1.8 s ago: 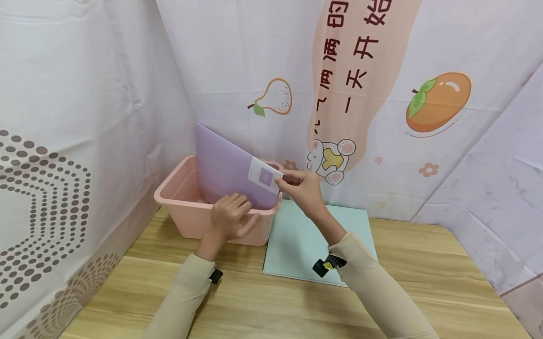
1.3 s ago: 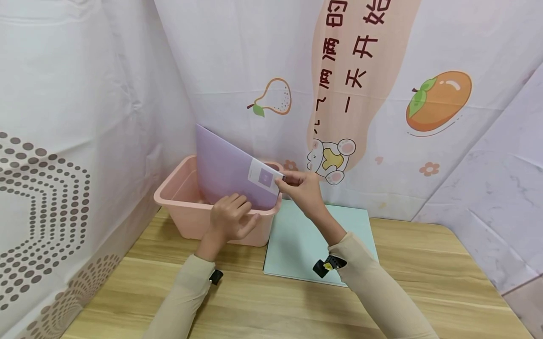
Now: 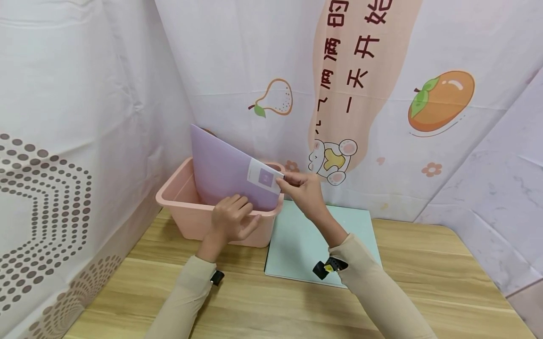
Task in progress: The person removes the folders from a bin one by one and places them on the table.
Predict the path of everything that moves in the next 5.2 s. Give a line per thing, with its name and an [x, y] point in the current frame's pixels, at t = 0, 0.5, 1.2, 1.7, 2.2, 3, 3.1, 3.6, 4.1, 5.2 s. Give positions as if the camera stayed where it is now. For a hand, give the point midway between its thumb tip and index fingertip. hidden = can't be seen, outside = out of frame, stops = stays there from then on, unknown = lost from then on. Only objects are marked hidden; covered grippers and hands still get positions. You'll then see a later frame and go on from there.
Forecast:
purple folder with white label: [234, 175] [234, 175] [236, 174] [239, 174] [243, 174] [242, 171] [242, 171] [241, 169] [240, 160] [244, 136]
right hand: [274, 178] [274, 179] [276, 179] [278, 181] [280, 181] [283, 176] [283, 176] [283, 175] [288, 166] [306, 124]

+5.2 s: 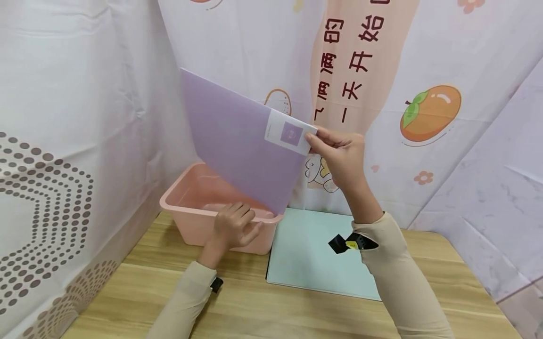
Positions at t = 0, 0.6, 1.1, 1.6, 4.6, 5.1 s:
purple folder with white label: [245, 142] [269, 153] [289, 152] [308, 158] [361, 249] [355, 248]
right hand: [305, 131] [328, 123] [354, 133] [380, 146] [423, 223] [418, 218]

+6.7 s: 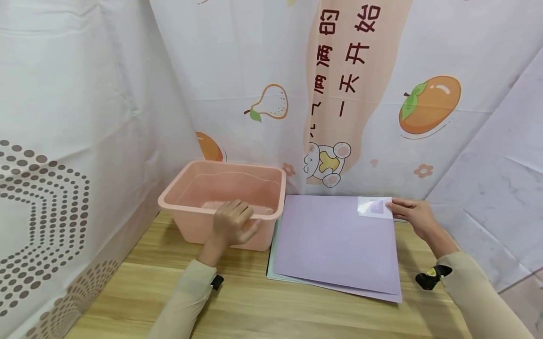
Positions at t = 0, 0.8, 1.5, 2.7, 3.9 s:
right hand: [389, 203] [382, 203] [376, 206] [373, 211] unknown

